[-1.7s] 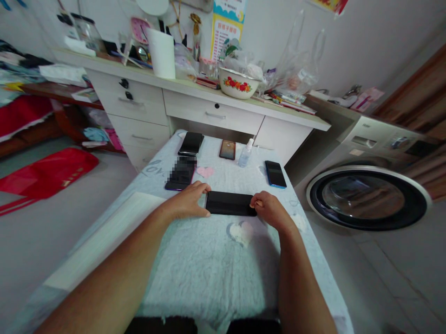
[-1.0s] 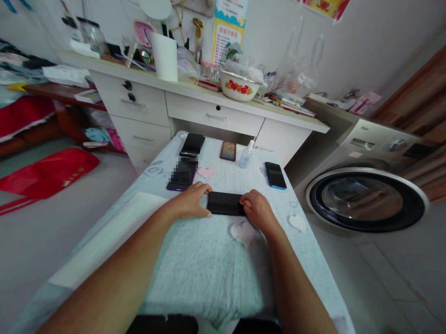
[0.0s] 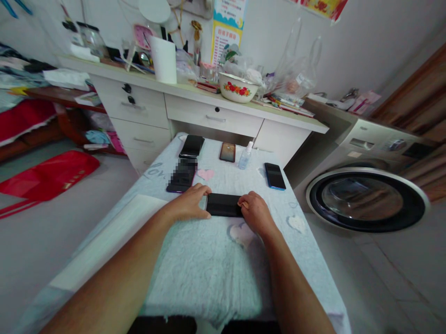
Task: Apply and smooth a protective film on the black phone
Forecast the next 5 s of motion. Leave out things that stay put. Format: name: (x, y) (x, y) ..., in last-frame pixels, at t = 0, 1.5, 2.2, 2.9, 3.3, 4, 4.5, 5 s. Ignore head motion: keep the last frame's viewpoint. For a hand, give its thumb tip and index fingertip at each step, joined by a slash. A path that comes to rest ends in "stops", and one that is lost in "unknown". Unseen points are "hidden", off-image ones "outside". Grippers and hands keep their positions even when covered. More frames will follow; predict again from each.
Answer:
black smartphone: (230, 205) (231, 206) (227, 205) (242, 206) (243, 206) (243, 205) (243, 205) (219, 205)
right hand: (245, 205)/(238, 206) (251, 202)/(246, 203) (233, 200)/(227, 199) (216, 197)/(209, 198) (214, 200)/(206, 202) (215, 203)/(208, 206) (215, 196)/(209, 196) (223, 195)/(219, 197)

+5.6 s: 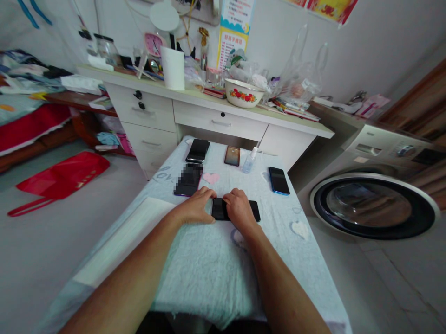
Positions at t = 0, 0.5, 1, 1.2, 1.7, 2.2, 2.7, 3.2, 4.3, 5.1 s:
black smartphone: (224, 209) (250, 211) (226, 209) (228, 209) (232, 209) stops
small orange smoothing tool: hidden hidden hidden hidden hidden hidden hidden (256, 206) (233, 217) (253, 206)
right hand: (228, 200)/(223, 201) (222, 201)/(216, 201) (231, 201)/(226, 201) (234, 199)/(229, 201) (240, 200)/(234, 199) (245, 198)/(241, 199) (260, 203)/(254, 203) (257, 207)/(252, 207) (236, 219)/(228, 220) (254, 208)/(249, 207)

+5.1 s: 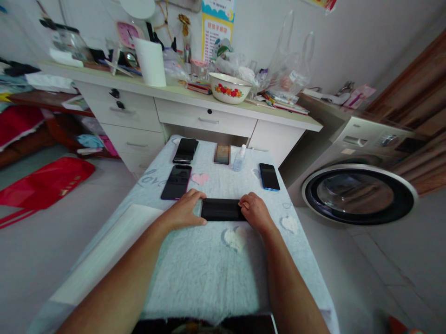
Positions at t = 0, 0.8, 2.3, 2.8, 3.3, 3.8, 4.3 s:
black smartphone: (226, 210) (227, 209) (225, 203) (223, 200) (238, 188) (262, 175) (271, 178)
small orange smoothing tool: (243, 204) (249, 200) hidden (246, 214) (260, 209) (277, 201) (279, 203)
left hand: (204, 221)/(208, 201) (204, 221)/(207, 201) (206, 206)/(207, 190) (206, 190)/(204, 193) (231, 192)/(228, 180) (261, 199)/(257, 179) (264, 197)/(265, 185)
right hand: (244, 207)/(239, 206) (250, 201)/(244, 200) (248, 207)/(242, 208) (243, 209)/(243, 211) (256, 200)/(255, 201) (273, 190)/(273, 192) (279, 191)/(278, 194)

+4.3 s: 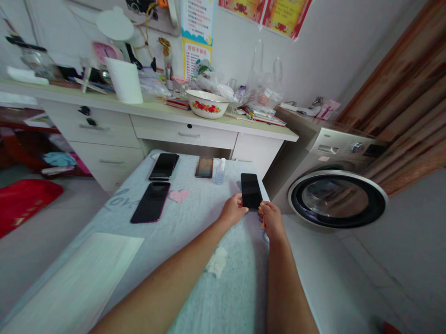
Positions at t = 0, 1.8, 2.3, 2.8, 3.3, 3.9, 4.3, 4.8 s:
black phone with purple edge: (151, 201) (151, 201) (151, 201) (151, 201) (151, 201) (154, 201) (159, 202) (189, 215)
small orange smoothing tool: (261, 215) hidden hidden (262, 214) (237, 209) (229, 213) (228, 212) (224, 215)
left hand: (246, 210)/(247, 197) (249, 205)/(249, 196) (249, 203)/(248, 196) (246, 207)/(247, 196) (209, 216)/(211, 207) (165, 216)/(147, 206) (166, 217)/(151, 204) (191, 235)/(182, 213)

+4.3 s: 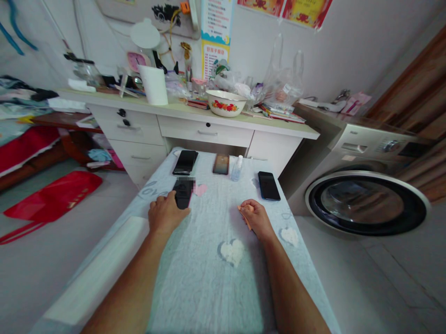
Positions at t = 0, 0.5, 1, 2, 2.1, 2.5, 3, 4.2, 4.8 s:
black phone with purple edge: (182, 194) (208, 207) (215, 220) (217, 224) stops
small orange smoothing tool: (245, 208) (240, 210) (232, 213) (229, 212) (228, 213) (228, 216) (227, 232) (226, 206) (226, 207)
left hand: (188, 208)/(175, 196) (210, 226)/(201, 205) (221, 244)/(212, 218) (207, 204)/(212, 198) (205, 204)/(210, 199) (206, 204)/(210, 201) stops
right hand: (240, 208)/(242, 208) (237, 210)/(239, 209) (228, 213)/(228, 213) (229, 213)/(224, 211) (228, 213)/(223, 212) (228, 216)/(222, 216) (229, 234)/(221, 238) (226, 208)/(221, 206) (227, 208)/(222, 208)

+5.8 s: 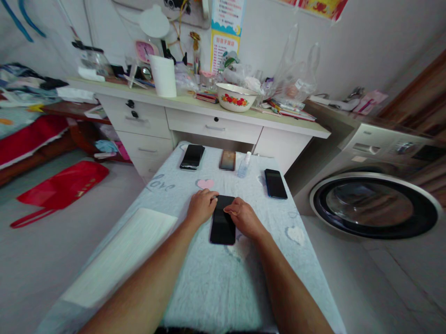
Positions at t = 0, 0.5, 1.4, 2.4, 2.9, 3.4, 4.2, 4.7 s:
right hand: (231, 212)/(223, 213) (231, 204)/(224, 204) (235, 198)/(230, 198) (235, 198)/(229, 198) (224, 197)/(219, 199) (227, 197)/(222, 199) (223, 197)/(218, 197) (229, 197)/(225, 198)

